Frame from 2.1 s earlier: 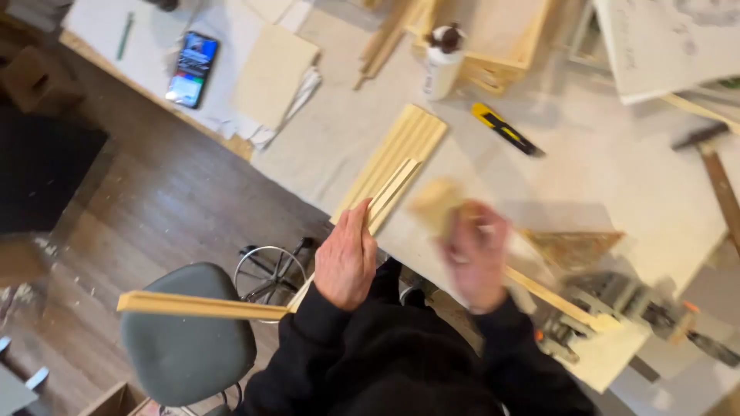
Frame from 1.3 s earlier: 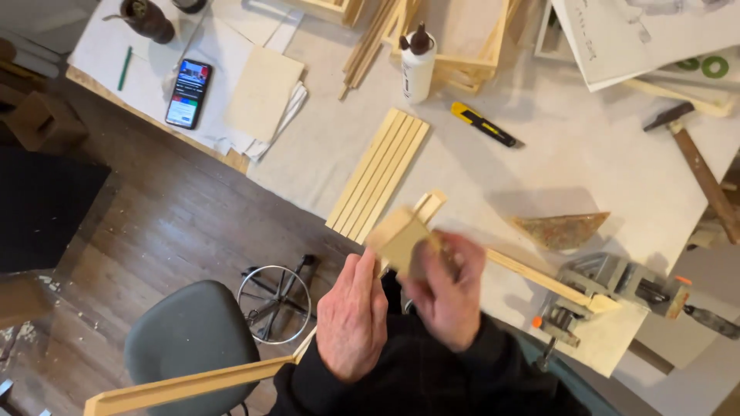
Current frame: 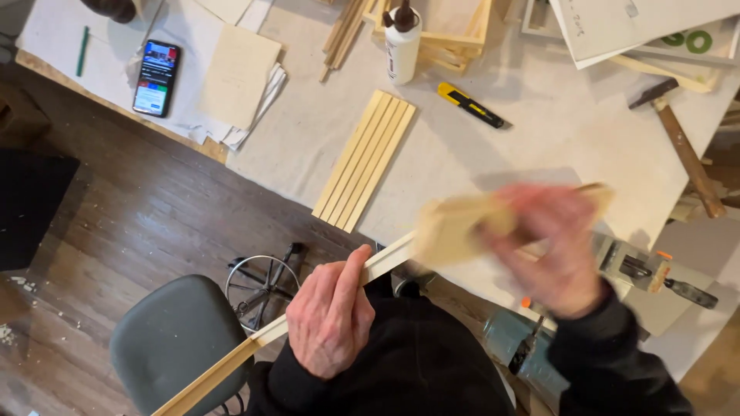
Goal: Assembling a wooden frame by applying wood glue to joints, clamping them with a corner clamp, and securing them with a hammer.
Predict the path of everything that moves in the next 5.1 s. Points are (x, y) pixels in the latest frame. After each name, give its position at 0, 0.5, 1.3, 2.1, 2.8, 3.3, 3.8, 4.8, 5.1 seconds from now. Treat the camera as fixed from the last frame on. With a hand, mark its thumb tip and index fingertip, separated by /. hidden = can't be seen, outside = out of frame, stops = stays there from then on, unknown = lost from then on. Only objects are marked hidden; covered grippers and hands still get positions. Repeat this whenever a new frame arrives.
L-shaped wooden frame half: (273, 332) (272, 323) (279, 319) (271, 319) (282, 311) (253, 282) (283, 187) (309, 168) (309, 168)
L-shaped wooden frame half: (346, 153) (346, 153) (346, 153) (346, 153) (346, 153) (346, 153) (346, 153) (317, 188) (196, 223)
wooden sanding block: (491, 222) (509, 197) (486, 247) (426, 262) (431, 254) (500, 143) (541, 213) (528, 219) (511, 232)
left hand: (355, 288)/(359, 245) (355, 287)/(359, 244) (354, 282)/(360, 225) (360, 303)/(388, 254) (349, 286)/(374, 262) (315, 232)/(314, 203) (324, 153)/(325, 128) (345, 171)/(343, 158) (218, 176)/(221, 166)
right hand: (486, 233)/(500, 206) (527, 215)/(515, 203) (468, 273)/(490, 243) (409, 289)/(390, 293) (415, 255)/(401, 229) (494, 176)/(511, 132) (527, 242)/(550, 210) (517, 247)/(539, 211) (501, 260)/(524, 224)

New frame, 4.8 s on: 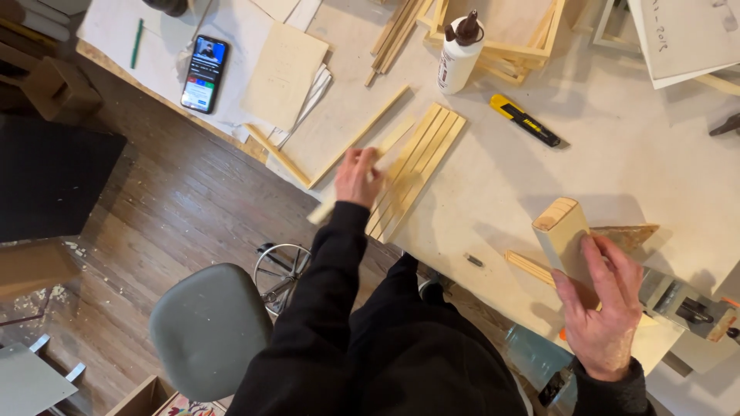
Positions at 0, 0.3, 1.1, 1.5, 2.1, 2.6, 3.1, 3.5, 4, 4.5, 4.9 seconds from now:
L-shaped wooden frame half: (342, 194) (219, 223) (407, 373) (484, 356) (501, 379) outside outside outside outside outside (351, 411)
wooden sanding block: (569, 246) (548, 256) (457, 221) (520, 217) (632, 177) (647, 238) (691, 264) outside (600, 266) (566, 240) (530, 235)
left hand: (372, 169)/(371, 155) (245, 168)/(248, 158) (411, 213)/(413, 163) (451, 269)/(463, 223) (454, 287)/(476, 249) (455, 293)/(493, 263) (456, 297)/(494, 270) (440, 290)/(471, 264) (435, 291)/(471, 260) (435, 291)/(465, 259) (413, 268)/(438, 228)
right hand: (553, 274)/(584, 239) (533, 285)/(564, 250) (437, 251)/(470, 217) (482, 249)/(538, 227) (577, 247)/(678, 206) (701, 302)/(672, 196) outside/(737, 235) outside (589, 308)/(622, 270) (582, 248)/(587, 249) (512, 240)/(525, 226)

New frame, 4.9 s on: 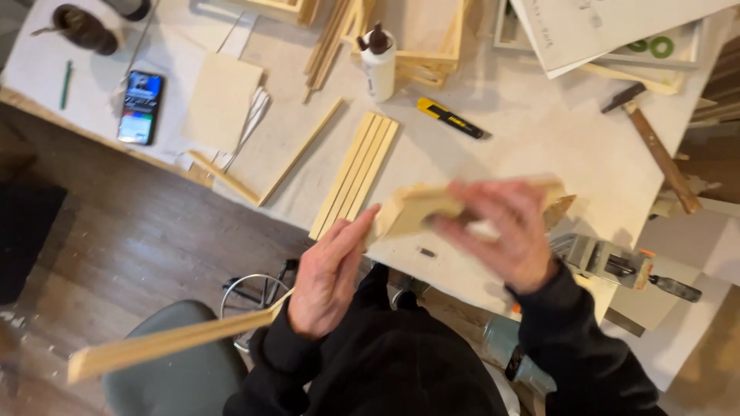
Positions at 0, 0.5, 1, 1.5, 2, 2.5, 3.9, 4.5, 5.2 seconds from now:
L-shaped wooden frame half: (282, 304) (248, 276) (234, 254) (231, 250) (249, 319) (264, 333) (260, 341) (261, 339) (329, 307)
wooden sanding block: (457, 206) (531, 100) (516, 81) (515, 102) stops
white glue bottle with brown nozzle: (378, 66) (378, 66) (378, 66) (405, 62) (518, 133) (612, 220) (613, 236) (613, 238) (545, 260)
left hand: (359, 245)/(375, 204) (325, 221)/(322, 187) (311, 205)/(309, 171) (310, 200)/(307, 169) (326, 263)/(322, 239) (375, 308)/(382, 283) (387, 326)/(398, 297) (389, 327)/(400, 298) (439, 297)/(452, 278)
right hand: (445, 216)/(449, 196) (510, 110)/(506, 83) (498, 104)/(486, 82) (429, 67)/(397, 53) (484, 166)/(510, 137) (667, 219)/(634, 174) (648, 241)/(696, 183) (647, 247)/(691, 190) (634, 250)/(584, 202)

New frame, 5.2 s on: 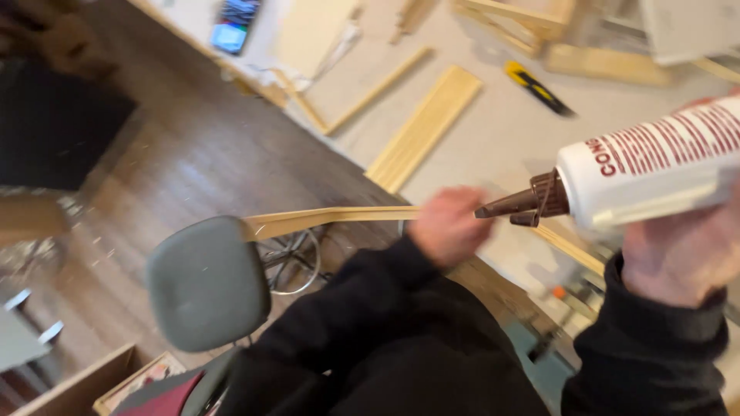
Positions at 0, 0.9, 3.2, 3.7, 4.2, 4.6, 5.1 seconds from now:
L-shaped wooden frame half: (357, 107) (357, 107) (357, 107) (382, 80) (310, 119) (274, 176) (404, 226)
L-shaped wooden frame half: (372, 214) (433, 218) (447, 146) (436, 175) stops
white glue bottle with brown nozzle: (642, 168) (548, 158) hidden hidden (719, 245) (636, 98) (480, 105)
left hand: (487, 223)/(506, 205) (533, 246)/(546, 222) (507, 157)/(517, 111) (388, 84)/(381, 57) (369, 92)/(387, 61) (371, 167)/(396, 142) (495, 250)/(501, 241)
right hand: outside/(695, 130) (622, 182)/(612, 141) unknown

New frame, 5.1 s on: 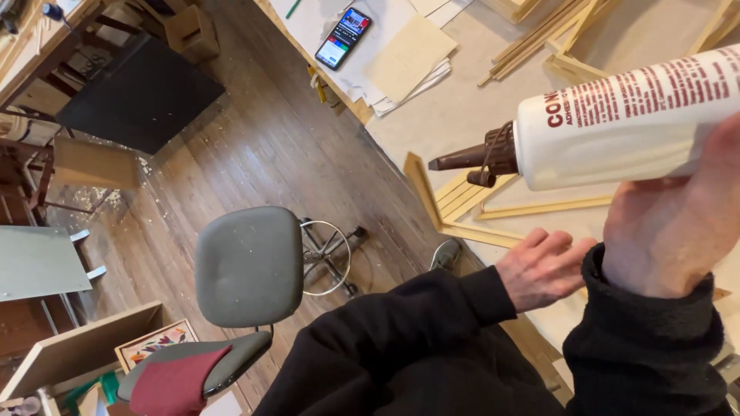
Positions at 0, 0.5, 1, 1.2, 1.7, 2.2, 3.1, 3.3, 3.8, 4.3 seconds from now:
L-shaped wooden frame half: (474, 235) (476, 243) (475, 242) (472, 244) (401, 225) (397, 221) (385, 201) (377, 190) (308, 162) (291, 147)
white glue bottle with brown nozzle: (619, 125) (613, 140) (612, 130) (625, 120) outside outside outside outside (577, 46) (572, 61)
left hand: (567, 276)/(576, 269) (580, 288)/(592, 281) (577, 290)/(591, 284) (580, 290)/(595, 282) (490, 263)/(534, 242) (483, 262)/(522, 246) (470, 243)/(511, 225) (464, 227)/(501, 207) (397, 180)/(414, 154) (387, 161)/(389, 134)
right hand: (721, 166)/(681, 129) (700, 157)/(675, 125) (705, 154)/(675, 125) (714, 164)/(685, 130) outside outside outside outside (562, 81)/(583, 11) (536, 88)/(537, 85)

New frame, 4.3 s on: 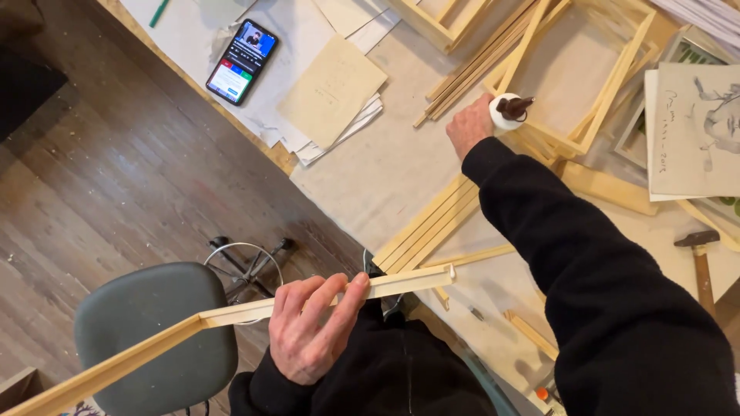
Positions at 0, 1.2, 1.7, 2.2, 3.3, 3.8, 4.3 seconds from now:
L-shaped wooden frame half: (239, 313) outside outside outside (490, 395) outside outside
left hand: (357, 293)/(360, 274) outside outside outside outside outside outside
right hand: (474, 136)/(474, 132) outside outside outside outside outside outside

